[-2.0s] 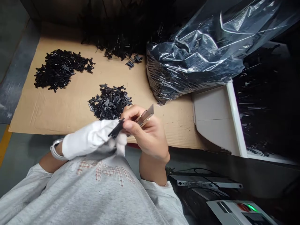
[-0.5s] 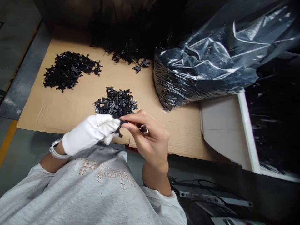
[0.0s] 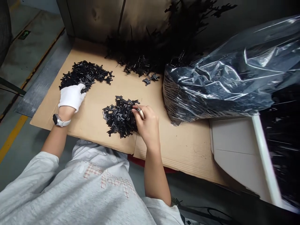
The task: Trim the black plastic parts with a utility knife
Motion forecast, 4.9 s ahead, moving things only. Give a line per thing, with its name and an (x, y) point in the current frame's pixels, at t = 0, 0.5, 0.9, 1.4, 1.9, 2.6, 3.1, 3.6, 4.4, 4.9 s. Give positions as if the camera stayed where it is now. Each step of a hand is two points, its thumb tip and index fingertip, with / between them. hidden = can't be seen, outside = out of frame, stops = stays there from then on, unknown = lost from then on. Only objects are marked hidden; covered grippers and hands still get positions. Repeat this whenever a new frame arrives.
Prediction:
metal utility knife: (141, 112) (153, 118) (139, 124) (151, 130) (153, 133) (148, 141) (151, 144) (150, 146) (147, 143) (174, 141)
black plastic part: hidden hidden (115, 108) (132, 123) (128, 122) (141, 133) (142, 135) (143, 138) (138, 136) (142, 138)
left hand: (85, 93)/(84, 88) (76, 77)/(76, 78) (116, 104)/(115, 105) (131, 120)/(128, 123) (130, 119)/(121, 131) (139, 127)/(136, 144) (145, 131)/(138, 151) (150, 131)/(134, 153) (141, 132)/(127, 150) (145, 130)/(126, 152)
right hand: (133, 108)/(131, 108) (145, 111)/(141, 111) (123, 116)/(122, 110) (133, 125)/(134, 131) (151, 131)/(136, 119) (140, 141)/(138, 119) (145, 146)/(140, 122) (141, 149)/(146, 124) (139, 143)/(133, 123) (145, 134)/(142, 129)

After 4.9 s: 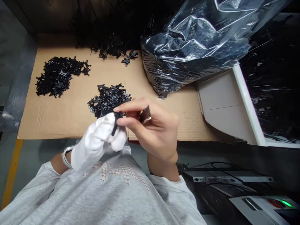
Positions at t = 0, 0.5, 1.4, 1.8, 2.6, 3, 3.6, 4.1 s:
metal utility knife: (144, 116) (142, 108) (124, 121) (138, 121) (127, 98) (136, 99) (153, 115) (160, 125)
black plastic part: (116, 122) (116, 120) (111, 122) (115, 122) (119, 96) hidden hidden hidden
black plastic part: hidden hidden hidden hidden hidden hidden (61, 81) (74, 92)
right hand: (115, 118)/(114, 114) (122, 109)/(124, 119) (120, 122)/(110, 113) (113, 121)/(112, 113) (118, 97)/(117, 96) (128, 100)/(127, 109) (156, 105)/(137, 106) (178, 104)/(160, 92)

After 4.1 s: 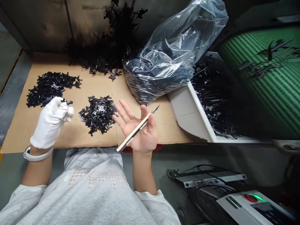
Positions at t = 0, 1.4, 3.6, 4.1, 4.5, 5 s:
metal utility knife: (138, 128) (144, 137) (102, 141) (117, 129) (117, 121) (114, 122)
black plastic part: (67, 102) (79, 113) (95, 137) (99, 136) (96, 131) (98, 129)
left hand: (74, 109)/(60, 109) (85, 117)/(75, 116) unknown
right hand: (149, 111)/(136, 103) (161, 121)/(149, 94) (100, 145)/(87, 125) (95, 135)/(92, 126) (100, 123)/(102, 129) (110, 126)/(101, 120)

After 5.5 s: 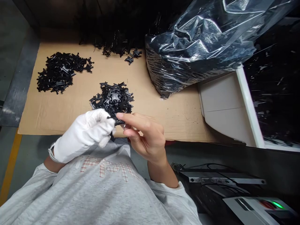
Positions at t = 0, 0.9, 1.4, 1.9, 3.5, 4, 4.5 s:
metal utility knife: (127, 127) (126, 95) (132, 94) (119, 103) (113, 128) (139, 118) (138, 110)
black plastic part: (115, 122) (116, 97) hidden hidden hidden hidden hidden
black plastic part: hidden hidden (72, 83) (96, 95) (108, 126) (111, 120) (110, 121)
left hand: (120, 121)/(103, 129) (79, 90)/(78, 88) (76, 86)/(72, 88) (102, 98)/(98, 98) unknown
right hand: (120, 132)/(112, 116) (116, 96)/(113, 97) (120, 90)/(119, 92) (101, 99)/(101, 96) (109, 132)/(92, 113) (115, 113)/(106, 111) (112, 114)/(119, 120)

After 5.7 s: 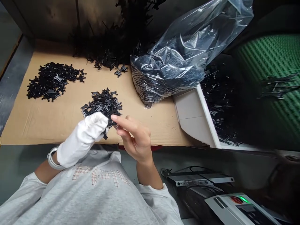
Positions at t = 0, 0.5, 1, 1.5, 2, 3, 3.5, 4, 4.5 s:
metal utility knife: (120, 128) (126, 120) (116, 103) (119, 108) (121, 112) (109, 130) (112, 130) (130, 119) (127, 115)
black plastic part: (108, 126) (107, 117) (110, 104) hidden hidden hidden hidden hidden hidden
black plastic part: hidden hidden hidden (86, 103) (99, 118) (104, 128) (105, 127) (104, 124) (106, 124)
left hand: (105, 120)/(108, 120) (104, 115)/(104, 122) (66, 92)/(63, 91) (83, 102)/(84, 105) (101, 109)/(97, 127) (109, 120)/(106, 135) (106, 120)/(105, 140) (107, 116)/(96, 143) (109, 118)/(110, 134)
right hand: (115, 131)/(106, 116) (105, 116)/(104, 115) (107, 100)/(106, 100) (103, 104)/(100, 97) (103, 112)/(103, 115) (104, 134)/(96, 112) (110, 135)/(99, 113) (114, 115)/(101, 115) (108, 116)/(113, 125)

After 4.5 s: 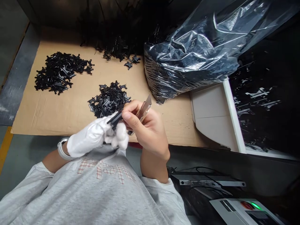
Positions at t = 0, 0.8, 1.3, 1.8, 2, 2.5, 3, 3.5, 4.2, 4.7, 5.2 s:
metal utility knife: (142, 111) (125, 125) (137, 114) (146, 117) (141, 122) (128, 133) (138, 129) (134, 129) (126, 117) (117, 110) (125, 112)
black plastic part: (116, 119) (113, 124) (114, 126) (114, 139) (114, 143) (110, 124) (121, 118) (116, 117) (117, 107) (109, 103) hidden
left hand: (120, 113)/(119, 130) (115, 114)/(107, 124) (122, 117)/(104, 132) unknown
right hand: (121, 112)/(124, 121) (121, 128)/(113, 112) (135, 118)/(123, 104) (124, 116)/(120, 120) (121, 112)/(119, 116) (111, 128)/(110, 125) (119, 117)/(118, 119) (112, 118)/(109, 116) (116, 107)/(113, 104) (112, 108)/(111, 106) (105, 106)/(101, 104)

